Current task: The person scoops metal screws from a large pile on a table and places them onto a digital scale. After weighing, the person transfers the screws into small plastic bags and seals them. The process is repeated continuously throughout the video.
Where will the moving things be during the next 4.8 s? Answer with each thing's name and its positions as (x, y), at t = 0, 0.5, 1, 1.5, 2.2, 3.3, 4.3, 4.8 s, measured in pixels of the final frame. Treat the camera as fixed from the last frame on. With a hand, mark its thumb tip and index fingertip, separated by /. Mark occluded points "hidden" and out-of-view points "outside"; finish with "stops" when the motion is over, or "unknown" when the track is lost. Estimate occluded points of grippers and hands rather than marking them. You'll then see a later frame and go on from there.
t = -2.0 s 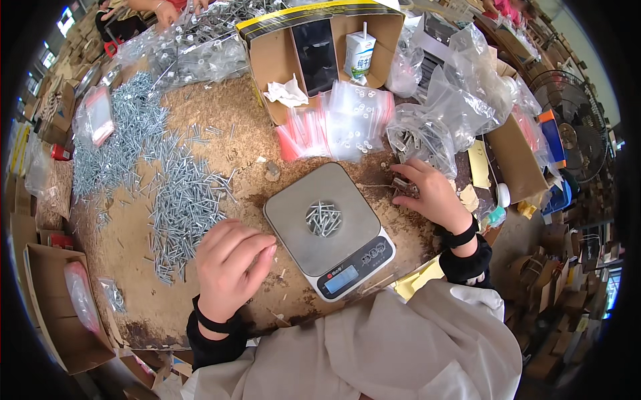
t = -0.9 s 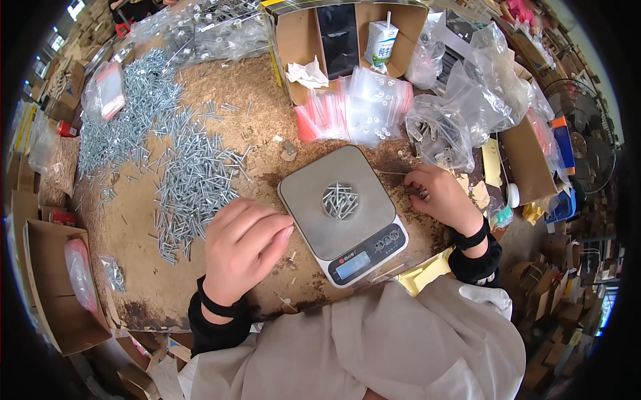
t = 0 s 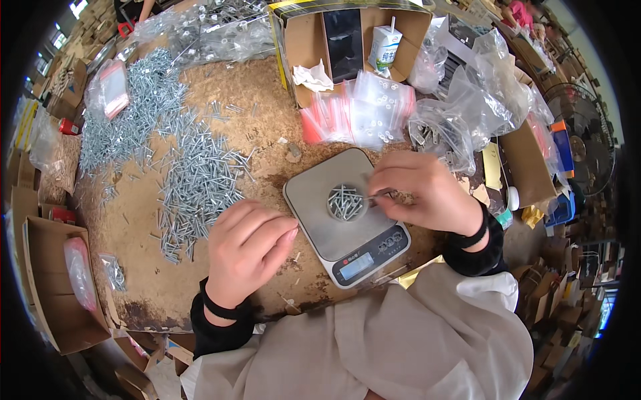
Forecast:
small clear plastic cup: (346, 202) (346, 202) (346, 202) (346, 202) (346, 202) (346, 202) (306, 308) (321, 292)
small clear zip bag: hidden hidden (383, 92) (289, 218) (294, 257) (278, 270) (287, 289) (298, 289)
small metal bracket: (386, 197) (345, 205) (345, 205) (345, 205) (345, 205) (345, 205) hidden hidden
left hand: (290, 228)/(288, 225) (289, 225)/(287, 223) (287, 222)/(286, 214) (297, 234)/(284, 222) (286, 245)/(296, 242) (307, 276)/(289, 231) (324, 305)/(317, 266) (332, 307)/(331, 272)
right hand: (386, 201)/(376, 192) (379, 122)/(391, 121) (381, 113)/(385, 112) (324, 242)/(282, 217) (325, 258)/(301, 247) (383, 218)/(371, 147) (321, 316)/(243, 256) (326, 314)/(276, 235)

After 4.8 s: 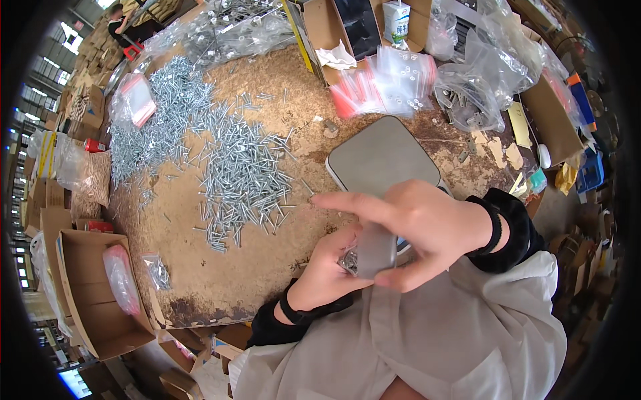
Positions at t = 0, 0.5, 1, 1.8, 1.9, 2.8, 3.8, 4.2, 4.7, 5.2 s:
small clear plastic cup: (376, 250) (408, 145) (408, 145) (408, 145) (408, 145) (408, 145) (408, 145) (409, 143) (399, 150) (272, 208)
small clear zip bag: (349, 260) (337, 264) (360, 253) (367, 262) (369, 264) (157, 281) stops
handful of silver screws: hidden hidden hidden hidden hidden hidden hidden (253, 187) (250, 191) (262, 202)
left hand: (384, 274)/(380, 237) (362, 274)/(312, 186) (358, 266)/(366, 245) (356, 266)/(351, 262) (355, 267)/(350, 263) (147, 280)/(142, 279) (272, 218)/(268, 186) (267, 209)/(264, 191) (262, 194)/(256, 181) (269, 205)/(268, 183)
right hand: (381, 276)/(326, 195) (385, 259)/(352, 235) (386, 264)/(389, 253) (365, 278)/(374, 269) (366, 280)/(375, 271) (417, 234)/(432, 229) (417, 188)/(409, 164) (418, 169)/(406, 128) (405, 177)/(383, 117) (282, 231)/(239, 171)

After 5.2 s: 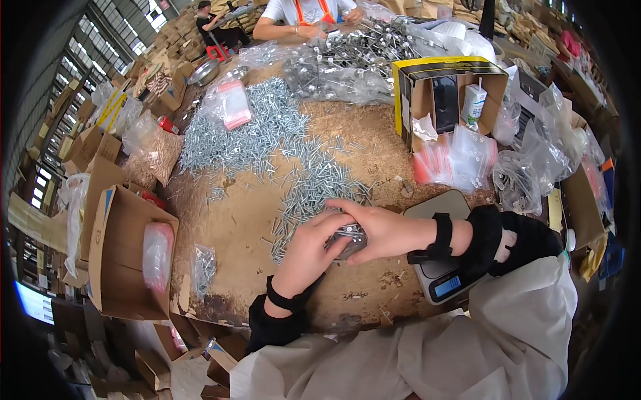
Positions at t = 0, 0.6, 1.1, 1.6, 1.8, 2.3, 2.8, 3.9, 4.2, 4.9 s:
small clear plastic cup: (349, 241) (396, 237) (446, 236) stops
handful of silver screws: (347, 234) (392, 236) (445, 236) stops
left hand: (347, 238)/(353, 220) (315, 220)/(319, 211) (307, 222)/(311, 218) (313, 222)/(317, 218) (316, 224)/(321, 219) (319, 225)/(325, 219) (326, 228)/(332, 224) (317, 229)/(324, 224) stops
right hand: (350, 263)/(328, 202) (402, 261)/(378, 201) (483, 236)/(486, 197) (498, 243)/(502, 218) (504, 237)/(501, 219) (450, 238)/(454, 232) (462, 235)/(468, 232) (525, 185)/(520, 180) (504, 200)/(499, 178) (508, 198)/(507, 192)

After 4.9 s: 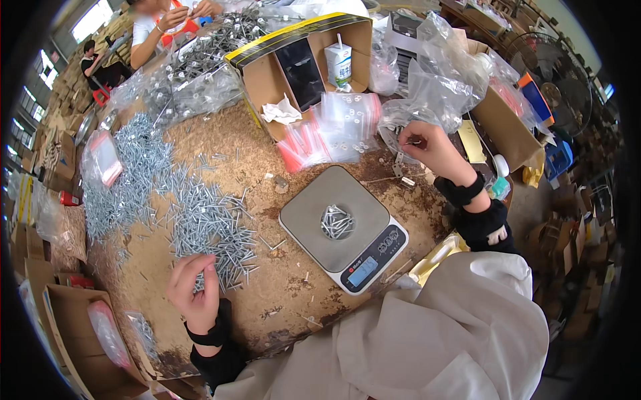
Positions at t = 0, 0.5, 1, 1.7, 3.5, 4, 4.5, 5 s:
small clear zip bag: hidden hidden hidden hidden (311, 249) (306, 297) (280, 288) (254, 257)
small metal bracket: (415, 141) (351, 210) (349, 212) (338, 224) stops
left hand: (206, 265)/(208, 257) (209, 265)/(210, 257) (211, 266)/(214, 259) (215, 268)/(216, 259) (320, 259)/(319, 249) (299, 274)/(307, 275) (315, 300)/(296, 243) (250, 261)/(234, 231)
right hand: (407, 150)/(403, 144) (355, 224)/(329, 208) (354, 224)/(334, 219) (387, 179)/(360, 174) (328, 246)/(327, 225) (330, 282)/(314, 277) (330, 301)/(316, 297) (586, 281)/(520, 312)

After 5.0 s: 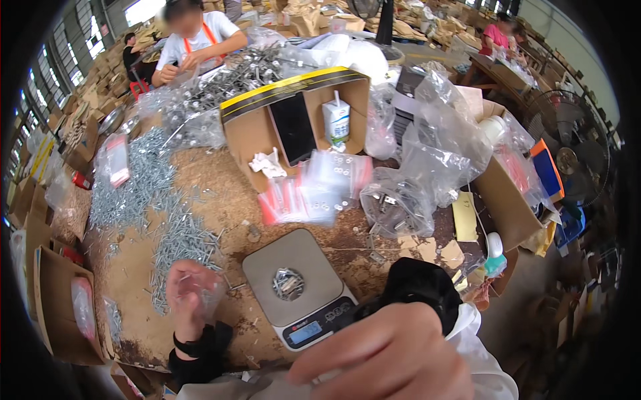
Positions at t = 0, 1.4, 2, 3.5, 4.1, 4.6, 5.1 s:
small clear plastic cup: (287, 284) (287, 284) (287, 284) (295, 301) (293, 262) (296, 272) (291, 276)
small clear zip bag: (203, 293) (189, 291) (212, 293) (279, 302) (266, 306) (261, 306) (265, 326)
handful of silver screws: (287, 284) (287, 284) (287, 284) (279, 301) (267, 308) (262, 308) (269, 329)
left hand: (195, 296)/(195, 266) (197, 305)/(192, 271) (246, 298)/(225, 274) (308, 315)/(299, 291) (297, 320)/(278, 269) (287, 318)/(261, 252) (262, 332)/(244, 247)
right hand: outside (470, 381)/(437, 384) (312, 296)/(267, 236) (292, 312)/(266, 249) (310, 283)/(280, 238) (310, 285)/(289, 261) (284, 315)/(273, 291)

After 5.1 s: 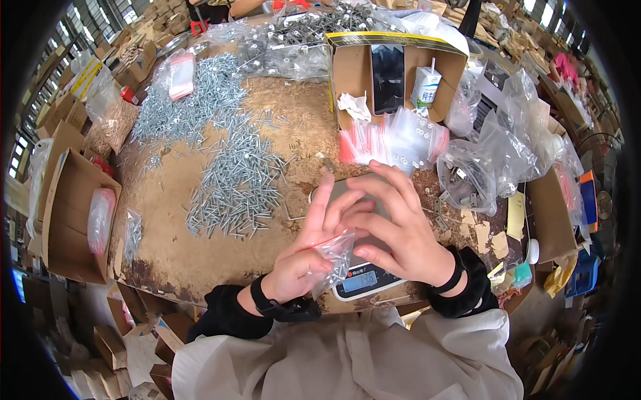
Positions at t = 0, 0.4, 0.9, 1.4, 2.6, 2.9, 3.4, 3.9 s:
small clear zip bag: (332, 261) (349, 255) (357, 279) (351, 264) hidden hidden hidden hidden
pack of red-striped zip bags: (180, 75) (180, 75) (180, 75) (180, 75) (181, 80) (179, 83) (166, 77) (266, 38)
handful of silver screws: (335, 266) (349, 258) (349, 265) (349, 271) hidden hidden hidden hidden
left hand: (329, 266)/(329, 171) (343, 267)/(351, 243) (361, 277)/(358, 271) (336, 267)/(334, 263) (183, 74)/(162, 76) (182, 81)/(165, 82) (155, 70)/(154, 72) (247, 23)/(249, 28)
right hand: (354, 253)/(354, 223) (369, 262)/(377, 254) (367, 277)/(368, 270) (376, 264)/(386, 260) (390, 216)/(398, 212) (388, 213)/(398, 213) (385, 210)/(393, 209) (387, 211)/(396, 209)

